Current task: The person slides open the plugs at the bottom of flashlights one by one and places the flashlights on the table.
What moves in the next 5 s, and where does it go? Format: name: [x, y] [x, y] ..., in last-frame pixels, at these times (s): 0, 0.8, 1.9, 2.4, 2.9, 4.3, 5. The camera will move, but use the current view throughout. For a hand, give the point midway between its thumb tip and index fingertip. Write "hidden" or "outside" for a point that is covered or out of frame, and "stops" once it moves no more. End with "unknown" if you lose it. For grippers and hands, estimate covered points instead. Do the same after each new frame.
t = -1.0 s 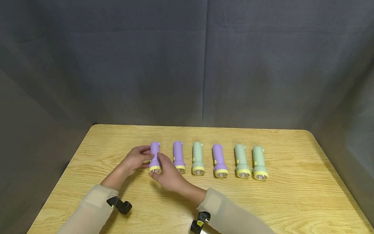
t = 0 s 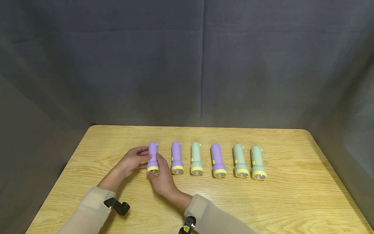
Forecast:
purple flashlight with yellow rim: [153, 159] [152, 158] [153, 156] [163, 157] [177, 159] [196, 161] [197, 161]
left hand: [154, 150] [154, 150] [153, 147] [162, 147] [175, 149] [194, 150] [196, 152]
right hand: [156, 159] [155, 160] [155, 159] [165, 160] [179, 162] [201, 157] [202, 153]

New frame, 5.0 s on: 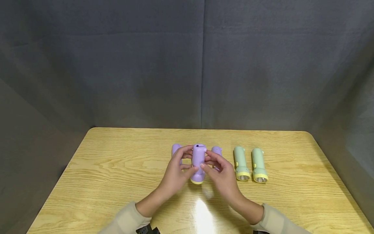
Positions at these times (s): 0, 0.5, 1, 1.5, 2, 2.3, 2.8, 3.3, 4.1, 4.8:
right hand: [203, 156] [201, 157] [201, 158] [202, 160] stops

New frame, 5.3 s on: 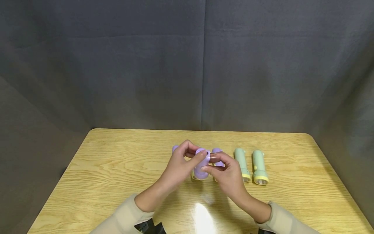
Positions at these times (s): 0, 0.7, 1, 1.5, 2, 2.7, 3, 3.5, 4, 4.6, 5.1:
purple flashlight with yellow rim: [202, 164] [203, 165] [202, 166] [202, 166] [202, 166] [201, 164] [201, 163] [204, 161] [199, 159] [183, 157] [166, 156]
left hand: [203, 151] [201, 151] [201, 152] [200, 152] [200, 150] [198, 145] [198, 144] [199, 146] [195, 146] [181, 145] [165, 144]
right hand: [204, 162] [205, 159] [205, 159] [204, 159] [205, 157] [204, 169] [203, 172] [207, 168] [202, 164] [187, 162] [171, 160]

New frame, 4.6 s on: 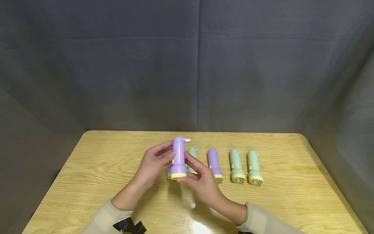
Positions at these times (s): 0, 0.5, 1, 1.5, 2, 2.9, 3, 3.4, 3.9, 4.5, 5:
purple flashlight with yellow rim: [178, 158] [161, 157] [145, 158] [132, 157] [124, 158] [121, 165] stops
left hand: [176, 146] [160, 145] [145, 146] [133, 145] [127, 147] [125, 153] stops
right hand: [183, 162] [166, 161] [151, 161] [137, 159] [129, 161] [123, 165] stops

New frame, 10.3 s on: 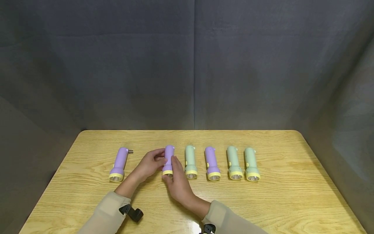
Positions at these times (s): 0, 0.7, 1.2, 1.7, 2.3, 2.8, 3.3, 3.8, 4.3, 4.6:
purple flashlight with yellow rim: [168, 162] [166, 163] [164, 162] [167, 161] [180, 161] [191, 162] [195, 161] stops
left hand: [168, 152] [166, 153] [163, 151] [166, 151] [178, 150] [189, 151] [193, 151] stops
right hand: [171, 162] [167, 163] [165, 163] [169, 163] [182, 164] [192, 165] [195, 165] [200, 159] [203, 156] [202, 154]

